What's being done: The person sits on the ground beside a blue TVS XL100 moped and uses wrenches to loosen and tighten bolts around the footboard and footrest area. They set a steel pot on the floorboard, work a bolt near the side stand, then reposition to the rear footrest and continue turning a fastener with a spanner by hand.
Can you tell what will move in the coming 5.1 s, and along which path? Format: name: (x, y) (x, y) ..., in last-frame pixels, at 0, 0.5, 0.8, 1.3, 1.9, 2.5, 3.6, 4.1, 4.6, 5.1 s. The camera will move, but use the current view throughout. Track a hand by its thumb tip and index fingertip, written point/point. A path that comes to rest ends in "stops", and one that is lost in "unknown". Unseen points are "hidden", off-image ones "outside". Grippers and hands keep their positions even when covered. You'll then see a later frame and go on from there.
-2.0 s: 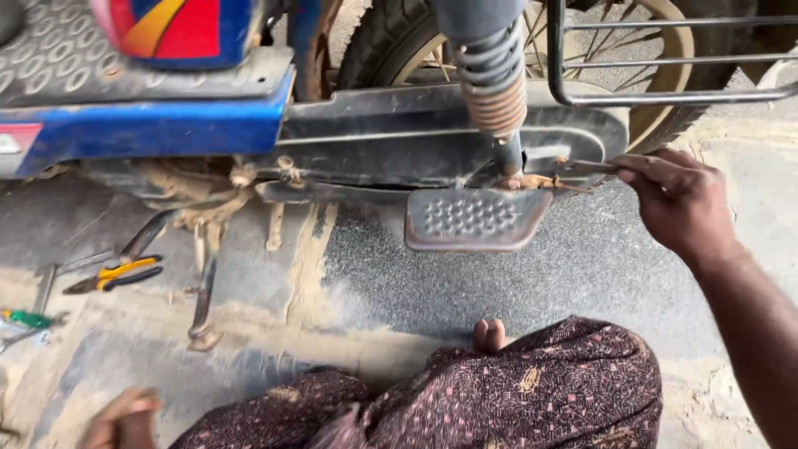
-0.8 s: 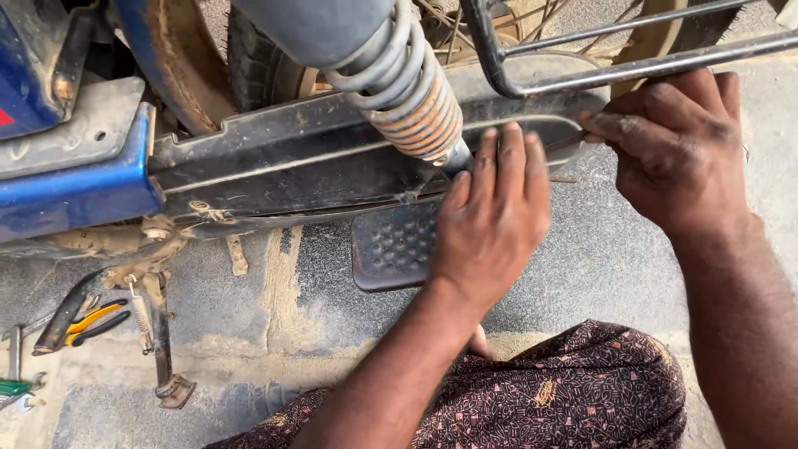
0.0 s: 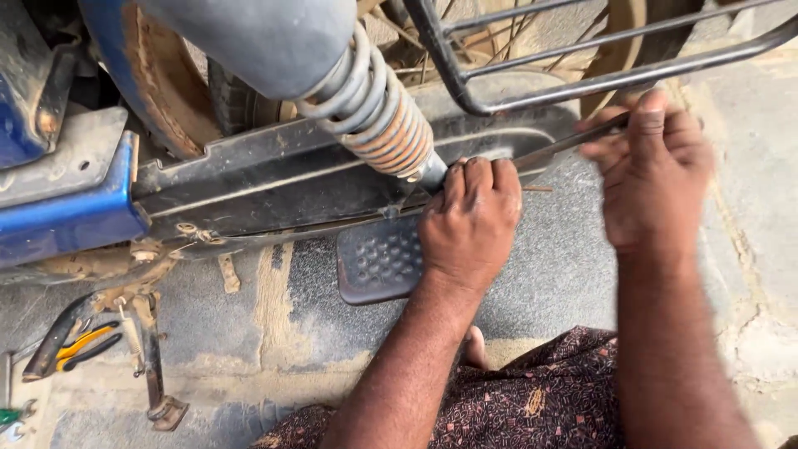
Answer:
steel spanner: (571, 141) (577, 140) (502, 134) (504, 138) (449, 200) (546, 200) (547, 181) (542, 168) (556, 132) (445, 190)
left hand: (499, 172)/(492, 186) (502, 178)/(491, 163) (491, 172)/(488, 182) (430, 206)/(435, 192) (365, 194)/(363, 188) (384, 196)/(381, 190) (390, 190)/(388, 187) (388, 190)/(385, 183) (387, 193)/(383, 188) (354, 183)/(355, 176)
right hand: (645, 100)/(638, 99) (627, 103)/(621, 130) (515, 103)/(547, 117) (500, 116)/(528, 109) (388, 254)/(406, 233) (562, 211)/(555, 207) (565, 179)/(563, 183) (558, 171)/(563, 172) (540, 131)/(635, 70) (396, 231)/(386, 218)

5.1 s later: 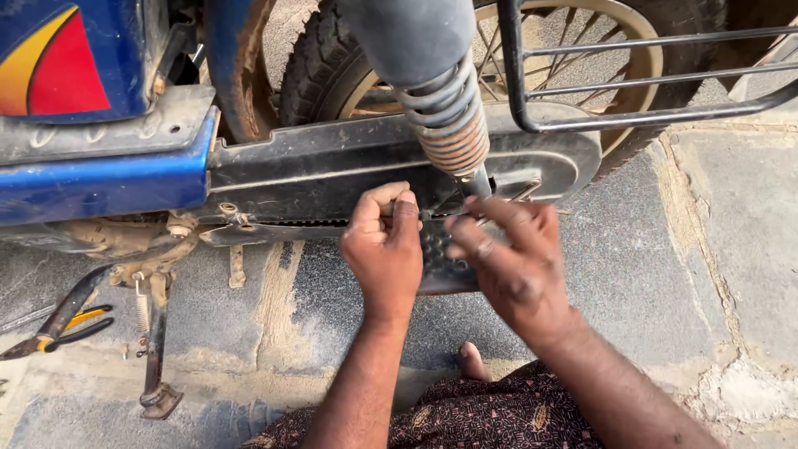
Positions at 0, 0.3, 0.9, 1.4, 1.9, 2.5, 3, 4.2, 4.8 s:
steel spanner: (505, 205) (497, 208) (517, 229) (590, 197) (580, 193) (584, 169) (515, 194) (579, 199) (576, 200)
left hand: (409, 195)/(409, 188) (412, 194)/(412, 189) (421, 197)/(421, 193) (433, 201)/(432, 197) (439, 202)/(437, 197) (439, 203)/(437, 198) (410, 194)/(412, 186) (418, 198)/(418, 191) (420, 200)/(420, 192)
right hand: (453, 238)/(452, 224) (449, 273)/(424, 251) (541, 233)/(517, 231) (649, 187)/(621, 186) (617, 184)/(602, 191) (564, 173)/(581, 169) (475, 240)/(460, 204) (624, 189)/(601, 194) (617, 190)/(596, 195)

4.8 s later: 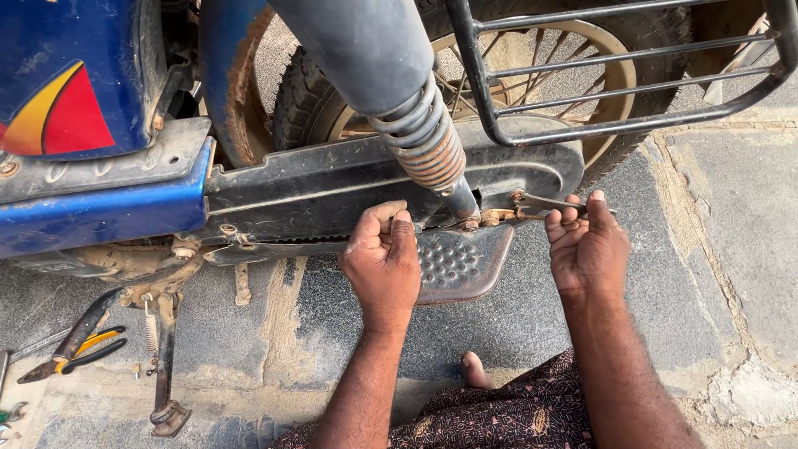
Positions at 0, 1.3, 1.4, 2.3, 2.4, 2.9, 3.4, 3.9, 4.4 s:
steel spanner: (564, 206) (490, 202) (482, 202) (576, 212) (586, 196) (554, 202) (574, 188) (525, 196) (474, 205)
left hand: (405, 214)/(405, 207) (388, 212)/(395, 200) (377, 213)/(384, 199) (378, 212)/(388, 199) (378, 212)/(389, 200) (384, 212)/(395, 198) (406, 216)/(417, 205) (384, 213)/(395, 198) (350, 217)/(358, 199)
right hand: (603, 196)/(582, 200) (453, 206)/(471, 187) (429, 237)/(437, 216) (601, 203)/(595, 204) (647, 182)/(632, 198) (607, 194)/(590, 198) (586, 164)/(620, 175) (430, 227)/(500, 179) (420, 275)/(424, 249)

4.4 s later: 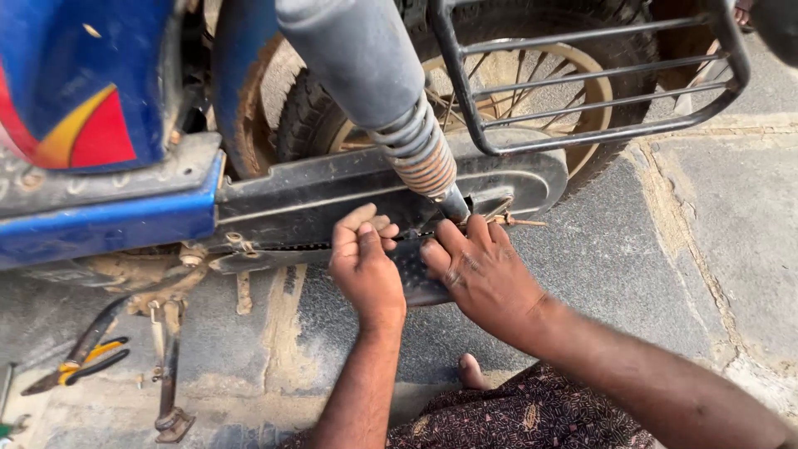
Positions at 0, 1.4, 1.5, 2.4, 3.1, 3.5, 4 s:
steel spanner: (484, 210) (554, 207) (559, 204) (568, 190) (509, 208) (476, 219) (514, 221)
left hand: (364, 224)/(371, 207) (392, 218)/(403, 210) (391, 218)/(403, 209) (416, 223)/(424, 212) (400, 219)/(404, 200) (366, 222)/(367, 204) (405, 219)/(411, 206)
right hand: (433, 278)/(436, 253) (599, 196)/(590, 202) (604, 192)/(594, 198) (579, 178)/(622, 178) (485, 225)/(471, 212) (437, 248)/(438, 232) (520, 214)/(520, 205)

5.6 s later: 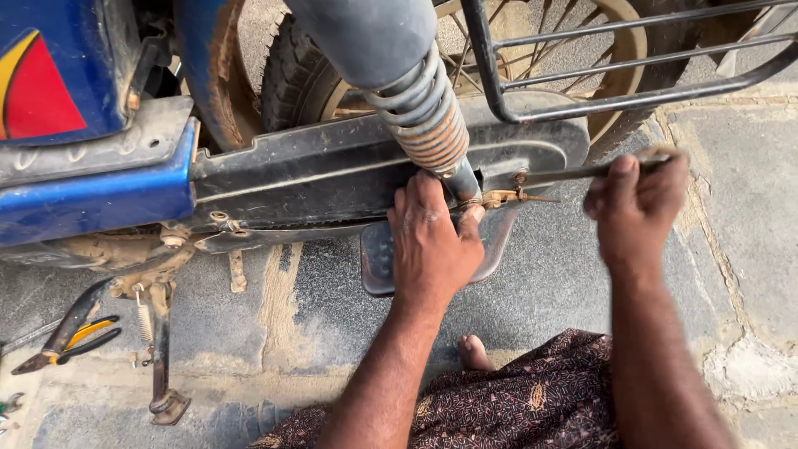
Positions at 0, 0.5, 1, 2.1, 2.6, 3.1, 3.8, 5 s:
steel spanner: (596, 171) hidden hidden (580, 183) (592, 153) (588, 170) (583, 198) (582, 184)
left hand: (480, 214)/(440, 172) (415, 199)/(416, 172) (371, 190)/(375, 170) (390, 186)/(396, 170) (393, 186)/(399, 169) (377, 185)/(390, 163) (370, 185)/(384, 169) (389, 180)/(405, 164)
right hand: (625, 155)/(633, 162) (467, 215)/(465, 203) (451, 276)/(446, 271) (621, 181)/(611, 183) (642, 137)/(643, 142) (491, 188)/(464, 190) (601, 202)/(603, 205) (627, 180)/(616, 177)

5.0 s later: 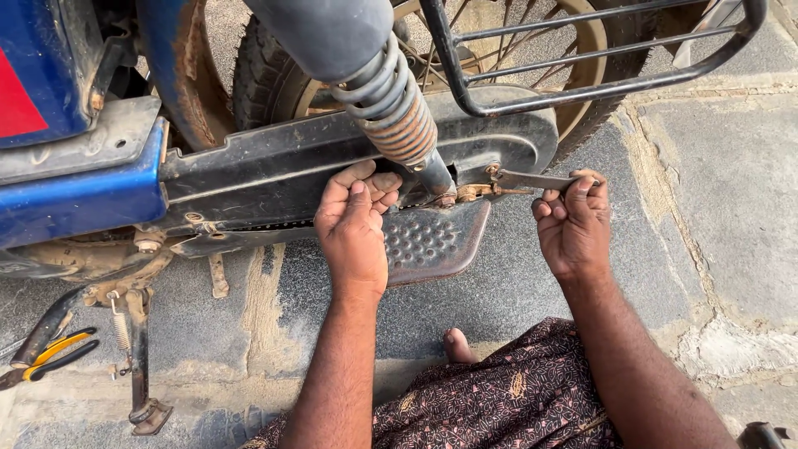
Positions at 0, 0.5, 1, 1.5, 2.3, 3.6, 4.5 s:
steel spanner: (549, 182) (547, 176) (510, 156) (529, 165) (554, 177) (546, 176) (466, 197)
left hand: (358, 181)/(373, 165) (358, 181)/(371, 164) (364, 181)/(379, 168) (341, 184)/(356, 170) (352, 182)/(368, 168) (354, 182)/(371, 167) (358, 185)/(371, 171)
right hand: (590, 178)/(580, 176) (586, 168)/(576, 167) (531, 147)/(513, 145) (446, 270)/(424, 258) (596, 171)/(586, 171) (592, 169)/(580, 167) (427, 249)/(427, 235)

